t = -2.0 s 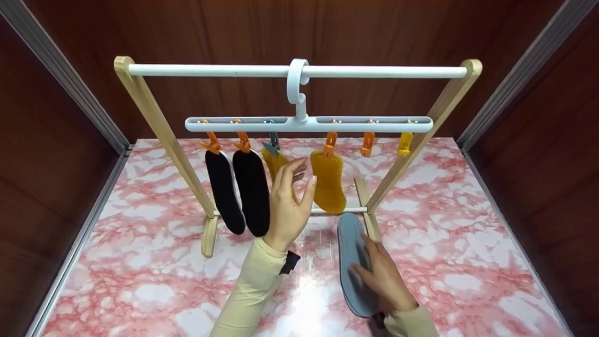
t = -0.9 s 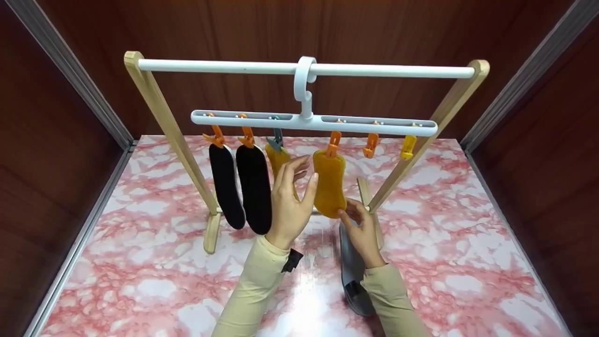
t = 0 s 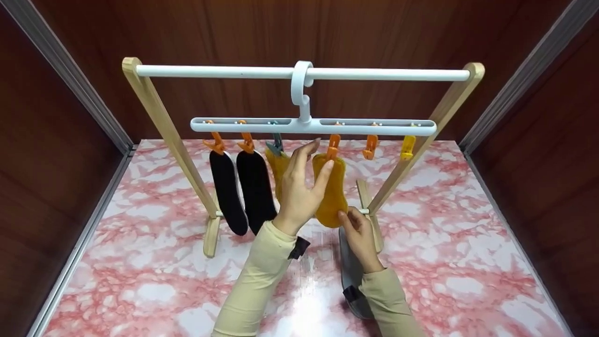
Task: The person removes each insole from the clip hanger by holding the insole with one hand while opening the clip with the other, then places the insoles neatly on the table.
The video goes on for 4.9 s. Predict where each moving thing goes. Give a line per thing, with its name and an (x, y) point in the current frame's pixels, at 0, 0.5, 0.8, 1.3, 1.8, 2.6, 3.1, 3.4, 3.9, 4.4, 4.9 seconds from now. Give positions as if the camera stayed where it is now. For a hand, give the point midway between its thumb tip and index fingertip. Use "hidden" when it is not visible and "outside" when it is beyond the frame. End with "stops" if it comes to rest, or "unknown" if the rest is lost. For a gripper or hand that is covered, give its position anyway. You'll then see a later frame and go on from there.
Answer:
yellow insole: (331, 192) (330, 194) (330, 195) (332, 195) (333, 197) (337, 204) (338, 205) (340, 206) (339, 211) (338, 214) (336, 219)
left hand: (331, 150) (337, 143) (339, 143) (340, 141) (340, 140) (341, 140) (341, 140) (342, 140) (341, 139) (341, 140) (340, 144)
right hand: (342, 208) (342, 211) (342, 211) (345, 213) (347, 216) (351, 223) (353, 227) (354, 228) (353, 233) (353, 236) (352, 242)

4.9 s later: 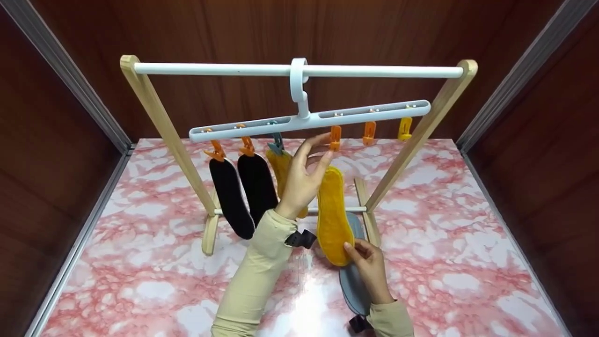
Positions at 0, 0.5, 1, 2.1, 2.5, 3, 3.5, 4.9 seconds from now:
yellow insole: (333, 216) (329, 225) (328, 236) (312, 257) (307, 261) (305, 263) stops
left hand: (336, 141) (332, 151) (330, 162) (314, 172) (307, 172) (301, 174) (297, 175) (290, 171)
right hand: (349, 239) (347, 247) (346, 252) (329, 267) (323, 266) (318, 271) (318, 272) (305, 211)

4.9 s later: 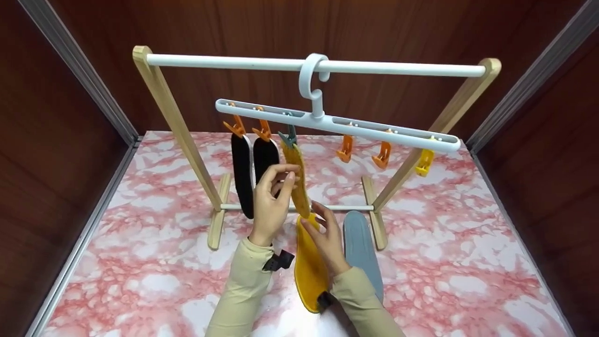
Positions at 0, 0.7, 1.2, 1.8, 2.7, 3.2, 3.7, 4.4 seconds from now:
yellow insole: (299, 181) (303, 183) (304, 189) (307, 193) (308, 195) (306, 198) (306, 206) (309, 211)
left hand: (301, 168) (285, 157) (280, 146) (292, 139) stops
right hand: (312, 208) (314, 206) (317, 210) (318, 211) (319, 214) (318, 208) (318, 213) (322, 223)

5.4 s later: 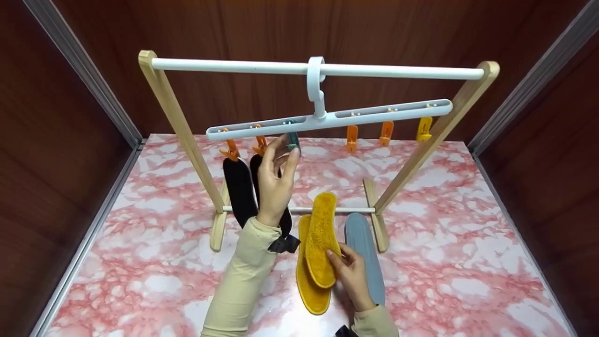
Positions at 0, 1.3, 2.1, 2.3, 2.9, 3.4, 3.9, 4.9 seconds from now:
yellow insole: (322, 240) (308, 258) (308, 261) (306, 262) stops
black insole: (284, 215) (284, 215) (284, 215) (284, 215) (284, 215) (284, 215) (284, 215) (266, 183)
left hand: (298, 141) (295, 155) (289, 162) (285, 163) (281, 164) (276, 166) (271, 171) (250, 193)
right hand: (332, 245) (320, 259) (324, 261) (325, 262) (324, 265) (315, 248) (300, 227) (274, 196)

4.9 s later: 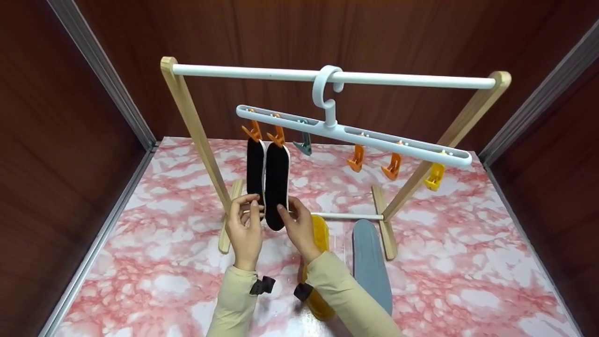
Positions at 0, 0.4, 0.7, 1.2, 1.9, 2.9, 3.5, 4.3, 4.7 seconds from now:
black insole: (277, 186) (279, 188) (281, 190) (284, 197) (282, 207) (282, 213) (282, 216) (281, 224) (280, 229)
left hand: (260, 196) (263, 188) (267, 177) (273, 155) (274, 148) (275, 146) (273, 148) (272, 153) (268, 155)
right hand: (283, 200) (289, 201) (292, 202) (296, 209) (290, 217) (292, 220) (293, 223) (292, 234) (292, 241)

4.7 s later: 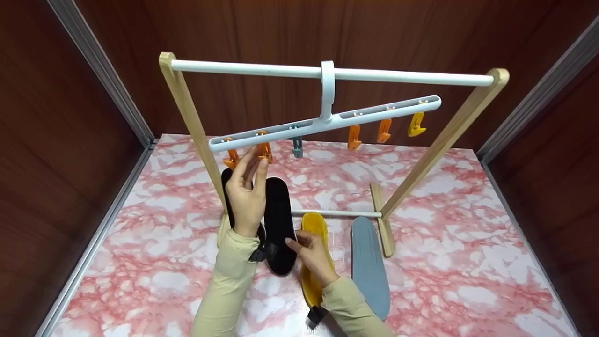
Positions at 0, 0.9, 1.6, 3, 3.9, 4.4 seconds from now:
black insole: (278, 226) (274, 246) (269, 256) (269, 263) stops
black insole: (228, 198) (228, 198) (228, 198) (228, 198) (246, 198) (245, 198)
left hand: (266, 151) (253, 165) (247, 173) (245, 175) (240, 175) (232, 169)
right hand: (290, 238) (285, 249) (281, 253) (285, 254) (261, 224) (257, 219)

